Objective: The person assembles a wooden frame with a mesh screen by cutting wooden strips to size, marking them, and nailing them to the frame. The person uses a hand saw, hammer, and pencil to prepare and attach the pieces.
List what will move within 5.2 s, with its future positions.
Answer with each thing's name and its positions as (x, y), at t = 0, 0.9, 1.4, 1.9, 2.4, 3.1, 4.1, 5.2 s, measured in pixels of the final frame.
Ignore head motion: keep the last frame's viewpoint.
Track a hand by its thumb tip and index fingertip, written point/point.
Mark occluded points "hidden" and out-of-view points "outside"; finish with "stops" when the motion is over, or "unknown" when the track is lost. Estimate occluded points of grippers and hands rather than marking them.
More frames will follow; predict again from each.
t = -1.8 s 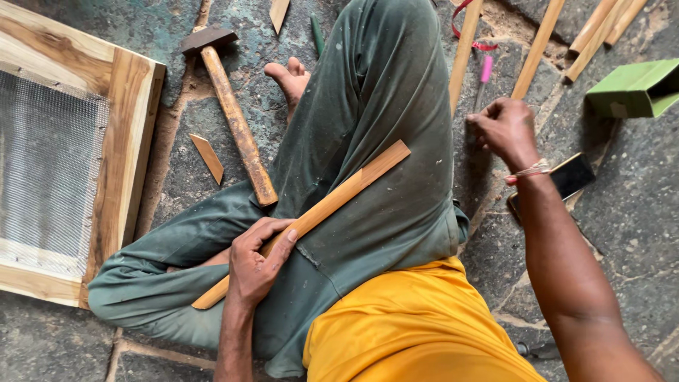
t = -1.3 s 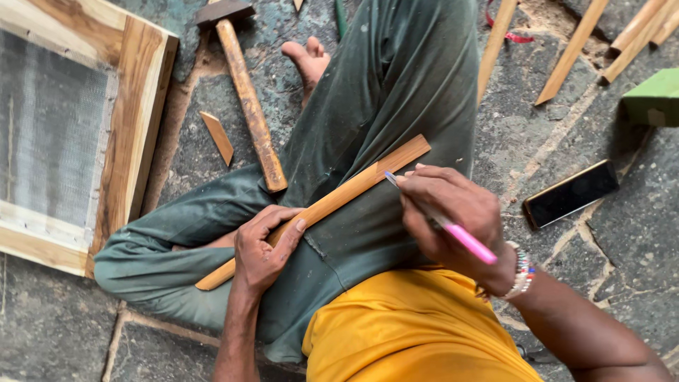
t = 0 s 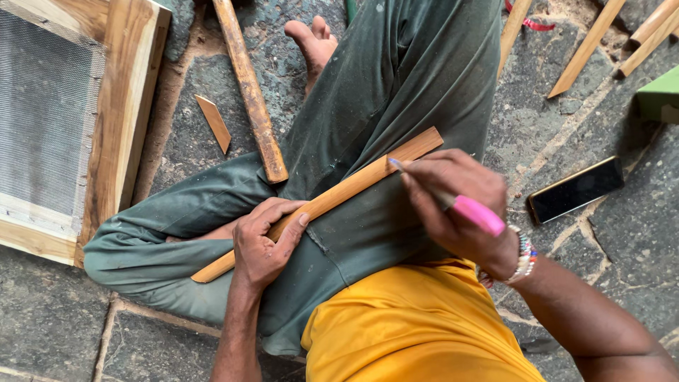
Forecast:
pen with pink cap: (446, 198) (456, 205) (434, 233) (441, 173) (438, 174) (522, 103) hidden (576, 44)
wooden strip with two mitred ends: (294, 220) (293, 219) (293, 219) (291, 216) (220, 168) (239, 142) stops
darker wooden beading strip: (406, 152) (405, 154) (403, 154) (399, 156) (323, 206) (320, 118) outside outside
left hand: (305, 214)/(303, 202) (305, 213)/(303, 202) (304, 213)/(302, 202) (311, 220)/(302, 199) (243, 162)/(234, 151) (322, 139)/(311, 97) outside outside
right hand: (410, 176)/(408, 166) (406, 187)/(402, 180) (395, 201)/(395, 190) (430, 170)/(416, 151) (430, 172)/(418, 152) (511, 114)/(528, 79) outside outside

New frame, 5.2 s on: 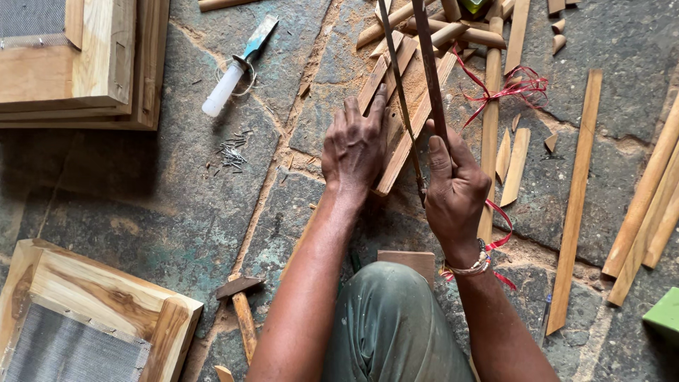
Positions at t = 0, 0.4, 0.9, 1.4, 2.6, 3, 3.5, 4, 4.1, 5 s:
darker wooden beading strip: (348, 154) (346, 165) (349, 166) (351, 168) (351, 165) (351, 166) (353, 166) stops
hacksaw: (418, 80) (409, 77) (404, 88) (406, 93) (406, 101) (408, 106) (410, 114) (412, 111) (408, 95) (409, 82)
right hand: (434, 142)/(434, 122) (434, 154)/(440, 121) (443, 145)/(446, 116) (449, 149)/(450, 119) (448, 163)/(451, 133) (457, 183)/(456, 154) (458, 188)/(461, 158) (465, 189)/(466, 158) (456, 165)/(458, 136) (449, 142)/(448, 119)

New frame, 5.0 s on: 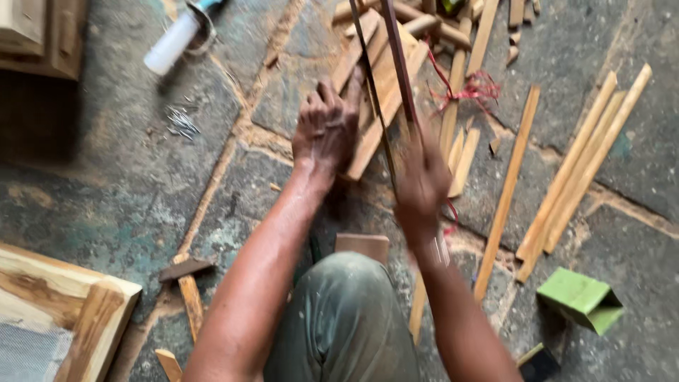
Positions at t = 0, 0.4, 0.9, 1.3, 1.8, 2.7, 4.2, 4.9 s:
darker wooden beading strip: (318, 143) (321, 142) (322, 144) (323, 140) (282, 197) outside outside outside
hacksaw: (390, 74) (392, 97) (390, 73) (389, 83) (386, 64) (342, 255) hidden hidden
left hand: (339, 101)/(352, 67) (342, 103)/(353, 67) (342, 101)/(354, 68) (346, 104)/(352, 69) (318, 165)/(317, 142) outside outside outside
right hand: (417, 138)/(418, 115) (422, 161)/(423, 132) (415, 128)/(410, 109) (425, 163)/(417, 158) (411, 126)/(411, 102) (112, 327)/(103, 311) (115, 327)/(86, 327) (123, 328)/(99, 324)

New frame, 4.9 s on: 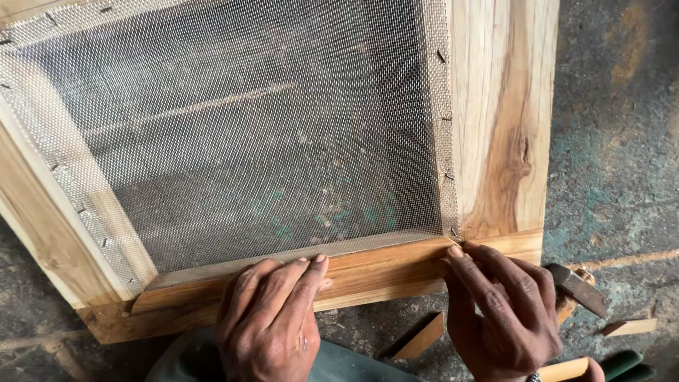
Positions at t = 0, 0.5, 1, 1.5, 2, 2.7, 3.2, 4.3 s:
darker wooden beading strip: (292, 275) (294, 274) (316, 258) (369, 222) (381, 214) (337, 232) (289, 272) (293, 281)
left hand: (311, 277)/(318, 258) (315, 275)/(319, 257) (323, 294)/(327, 263) (359, 265)/(355, 268) (369, 257)/(366, 259) (359, 259)/(352, 247) (306, 285)/(314, 251) (419, 252)/(441, 234)
right hand: (450, 261)/(459, 245) (435, 263)/(453, 251) (453, 260)/(469, 254) (497, 223)/(500, 214) (519, 217)/(513, 203) (455, 238)/(467, 238) (396, 262)/(419, 246) (404, 273)/(417, 250)

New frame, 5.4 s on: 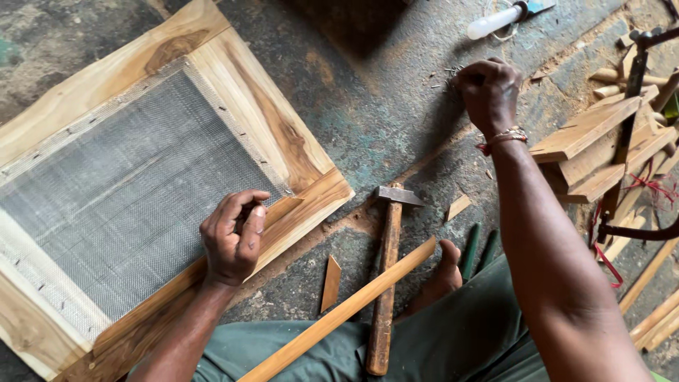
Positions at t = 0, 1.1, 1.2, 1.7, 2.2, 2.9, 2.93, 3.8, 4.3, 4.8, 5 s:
wooden strip with two mitred ends: (339, 315) (339, 315) (339, 315) (339, 315) (372, 294) (464, 163) stops
hammer with wooden handle: (386, 276) (386, 276) (386, 276) (386, 276) (386, 276) (386, 276) (386, 276) (360, 241) (349, 239) (348, 241) (353, 235)
small nail: hidden hidden (319, 191) (295, 204) (283, 195) (276, 201) (275, 201) (284, 195) (285, 195) (282, 195) hidden
left hand: (256, 207)/(263, 195) (269, 205)/(270, 196) (275, 208)/(274, 196) (282, 215)/(287, 208) (273, 199)/(279, 195) (269, 200)/(272, 199) (268, 201)/(271, 200) (279, 198)/(276, 184) (278, 198)/(277, 184) (283, 196)/(277, 180) (281, 200)/(275, 176)
right hand: (463, 73)/(461, 73) (371, 155)/(368, 153) (328, 192)/(328, 194) (292, 206)/(302, 218) (394, 299)/(361, 290) (404, 238)/(415, 225) (391, 255)/(408, 236) (382, 299)/(387, 256) (379, 297)/(372, 265) stops

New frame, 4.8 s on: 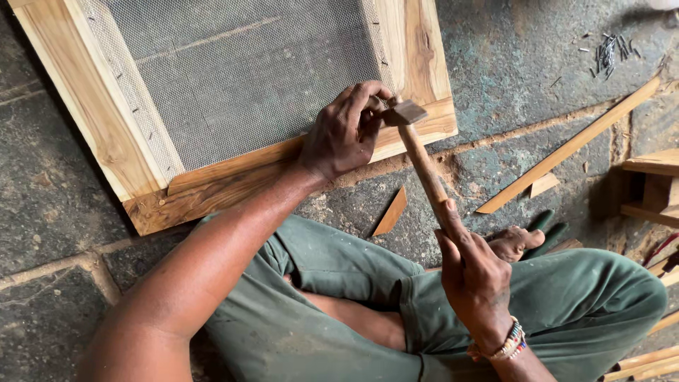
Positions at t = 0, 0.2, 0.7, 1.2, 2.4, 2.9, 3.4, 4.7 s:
darker wooden beading strip: (284, 151) (284, 151) (283, 152) (283, 153) (285, 151) (288, 149) (288, 149) (269, 146)
hammer with wooden handle: (428, 178) (437, 174) (429, 173) (435, 168) (431, 167) (461, 147) (432, 171) (475, 178)
left hand: (379, 111)/(383, 91) (373, 114)/(382, 85) (365, 123)/(380, 72) (367, 124)/(381, 78) (369, 115)/(376, 62) (365, 119)/(374, 62) (363, 119)/(374, 67) (134, 109)/(53, 98)
right hand: (443, 238)/(452, 204) (449, 238)/(461, 203) (448, 235)/(456, 199) (454, 236)/(465, 202) (466, 228)/(473, 193) (469, 225)/(483, 193) (456, 226)/(463, 200) (448, 220)/(465, 181)

